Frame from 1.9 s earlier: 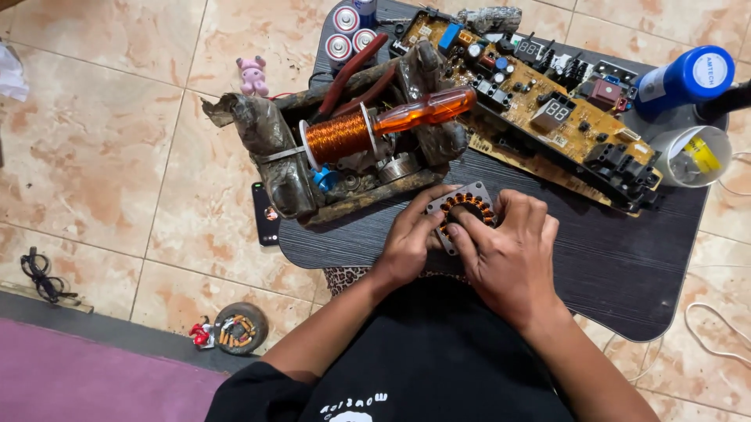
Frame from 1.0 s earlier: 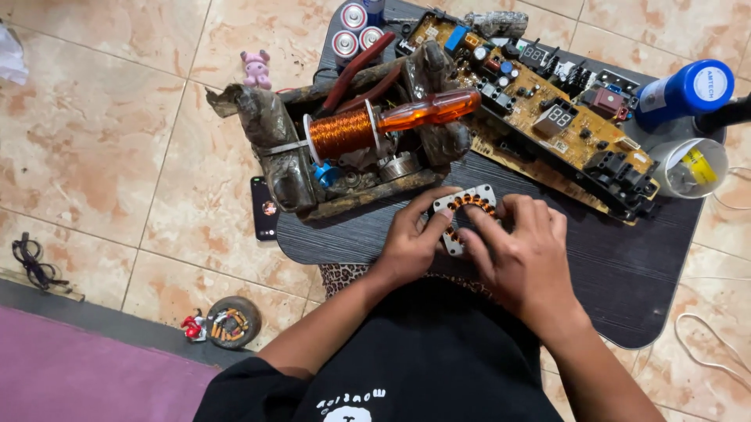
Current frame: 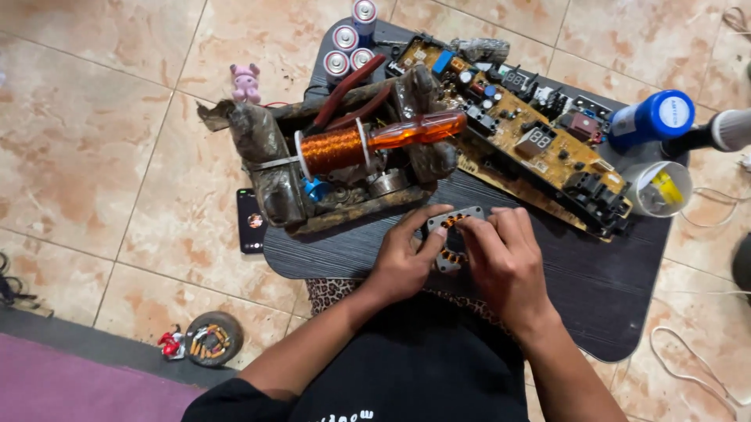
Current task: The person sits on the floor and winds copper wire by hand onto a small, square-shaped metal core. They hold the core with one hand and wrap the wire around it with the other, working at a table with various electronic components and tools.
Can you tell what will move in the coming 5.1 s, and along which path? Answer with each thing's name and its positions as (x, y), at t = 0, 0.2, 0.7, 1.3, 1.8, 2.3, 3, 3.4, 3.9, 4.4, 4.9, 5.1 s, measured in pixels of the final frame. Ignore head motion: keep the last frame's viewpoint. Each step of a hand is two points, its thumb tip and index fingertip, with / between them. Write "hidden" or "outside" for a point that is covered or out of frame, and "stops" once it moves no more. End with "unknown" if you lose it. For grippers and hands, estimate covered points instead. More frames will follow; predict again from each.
square metal stator core with copper windings: (458, 238) (460, 241) (450, 248) (452, 261) (448, 240) (447, 236) (449, 234) (460, 233) (459, 231) (466, 234) stops
left hand: (444, 233)/(455, 208) (439, 229)/(451, 207) (431, 245)/(439, 222) (441, 239)/(446, 240) (431, 232)/(430, 207) (427, 228)/(436, 207) (428, 228)/(438, 209) (435, 232)/(443, 205) (436, 232)/(439, 208) (444, 237)/(446, 223) stops
right hand: (465, 222)/(462, 224) (469, 221)/(470, 219) (460, 226)/(462, 218) (449, 233)/(449, 226) (433, 275)/(447, 243) (425, 268)/(438, 234) (427, 262)/(442, 238) (432, 264)/(455, 238) (435, 262)/(458, 232) (441, 264)/(466, 232) (479, 232)/(481, 223) (474, 234)/(475, 232)

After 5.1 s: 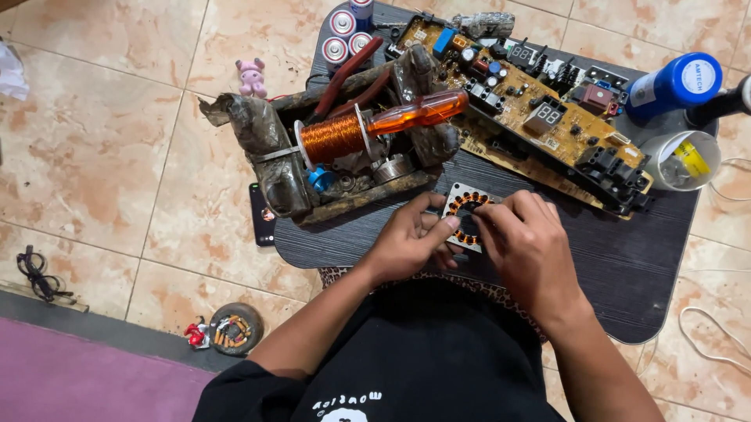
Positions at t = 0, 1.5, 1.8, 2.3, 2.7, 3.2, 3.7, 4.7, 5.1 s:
square metal stator core with copper windings: (471, 218) (452, 241) (451, 227) (446, 230) (441, 231) (449, 221) (450, 218) (463, 214) (464, 218)
left hand: (454, 221)/(453, 206) (451, 234)/(457, 213) (436, 222)/(445, 199) (437, 222)/(448, 197) (438, 219)/(448, 195) (433, 217)/(439, 193) (432, 216)/(442, 191) (441, 219)/(447, 200) (443, 220)/(448, 205)
right hand: (479, 215)/(480, 213) (451, 220)/(453, 214) (464, 230)/(461, 221) (455, 222)/(450, 216) (444, 210)/(445, 208) (445, 235)/(446, 228) (446, 232)/(451, 220) (447, 240)/(464, 213) (479, 217)/(476, 205)

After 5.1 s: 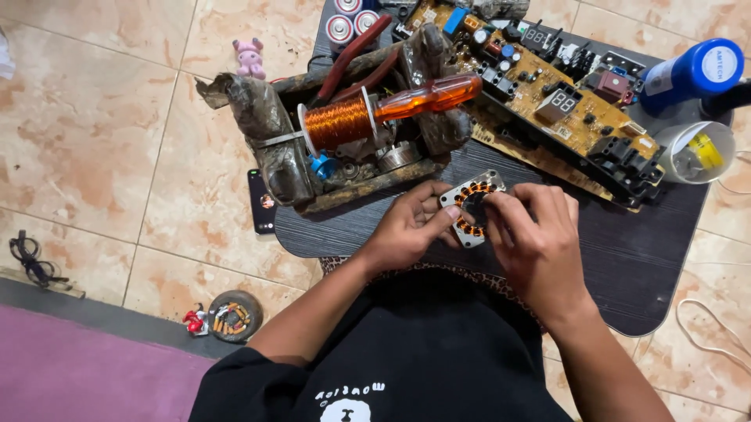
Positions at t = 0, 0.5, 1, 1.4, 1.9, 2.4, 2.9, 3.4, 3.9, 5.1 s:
square metal stator core with copper windings: (474, 209) (472, 206) (473, 208) (473, 211) (464, 225) (451, 215) (454, 212) (463, 205) (463, 199) (471, 206)
left hand: (452, 211)/(457, 194) (452, 210)/(454, 192) (460, 212)/(463, 195) (456, 210)/(462, 193) (457, 221)/(469, 203) (446, 208)/(454, 187) (441, 200)/(444, 187) (439, 199)/(456, 181) (443, 199)/(456, 177) (452, 205)/(456, 192)
right hand: (491, 208)/(488, 196) (480, 202)/(481, 200) (481, 200)/(483, 200) (483, 183)/(487, 183) (472, 201)/(467, 195) (465, 213)/(462, 197) (437, 240)/(446, 207) (448, 231)/(452, 205) (438, 222)/(462, 201) (491, 204)/(489, 191)

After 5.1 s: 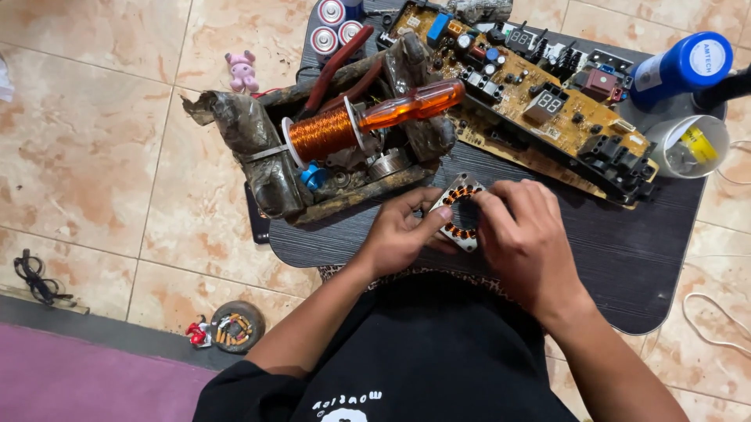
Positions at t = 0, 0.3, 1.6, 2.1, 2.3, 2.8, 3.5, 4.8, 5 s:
right hand: (481, 209)/(478, 196) (478, 206)/(479, 204) (473, 207)/(473, 202) (468, 201)/(473, 201) (468, 197)/(471, 204) (469, 196)/(471, 200) (482, 197)/(482, 195) (472, 202)/(472, 200) (470, 197)/(470, 196)

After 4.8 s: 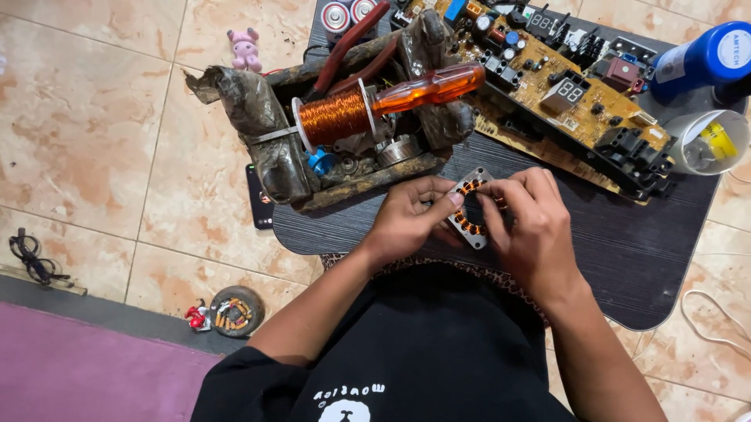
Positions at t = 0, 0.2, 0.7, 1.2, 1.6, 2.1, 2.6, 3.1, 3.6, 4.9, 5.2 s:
square metal stator core with copper windings: (476, 207) (477, 208) (475, 209) (477, 208) (475, 208) (476, 203) (481, 205) (476, 212) (477, 212) (462, 210) (462, 223)
left hand: (458, 196)/(460, 187) (460, 195)/(461, 186) (455, 194)/(459, 186) (459, 196)/(460, 187) (466, 206)/(462, 189) (467, 207)/(466, 187) (464, 203)/(462, 184) (464, 204)/(462, 187) (459, 210)/(461, 186) (445, 200)/(451, 189) (453, 210)/(455, 201)
right hand: (484, 193)/(484, 191) (483, 187)/(483, 187) (483, 186)/(484, 181) (482, 200)/(492, 204) (479, 199)/(497, 211) (487, 193)/(503, 208) (489, 199)/(495, 198) (487, 190)/(493, 189) (494, 187)/(499, 188) (446, 241)/(459, 204) (469, 208)/(479, 203)

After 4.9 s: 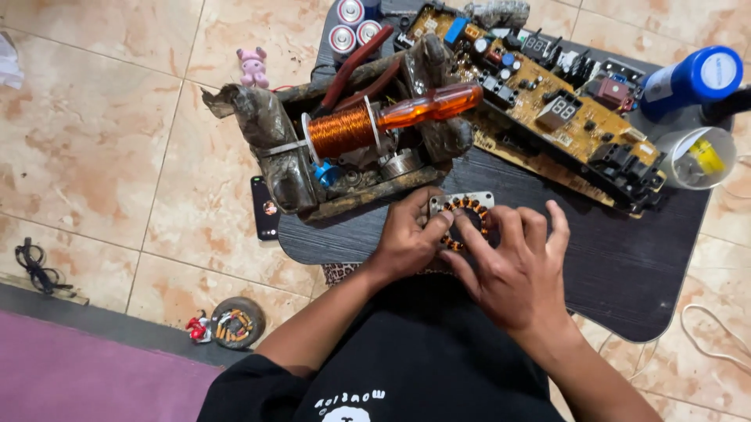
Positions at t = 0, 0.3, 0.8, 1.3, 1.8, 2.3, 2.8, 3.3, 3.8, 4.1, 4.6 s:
square metal stator core with copper windings: (462, 220) (462, 234) (463, 229) (463, 229) (465, 224) (465, 224) (468, 216) stops
left hand: (446, 211)/(451, 201) (453, 221)/(455, 212) (453, 217)/(457, 205) (450, 221)/(470, 194) (447, 217)/(459, 196) (442, 212)/(460, 188) (442, 207)/(456, 182) (462, 211)/(464, 200) (459, 206)/(458, 188) (463, 210)/(462, 190) (458, 207)/(460, 191)
right hand: (447, 250)/(460, 215) (469, 219)/(478, 214) (475, 202)/(485, 199) (474, 201)/(482, 199) (468, 235)/(468, 219) (459, 231)/(462, 221) (460, 226)/(467, 210) (458, 231)/(473, 205) (492, 203)/(485, 183) (486, 206)/(484, 204) (482, 216)/(484, 214)

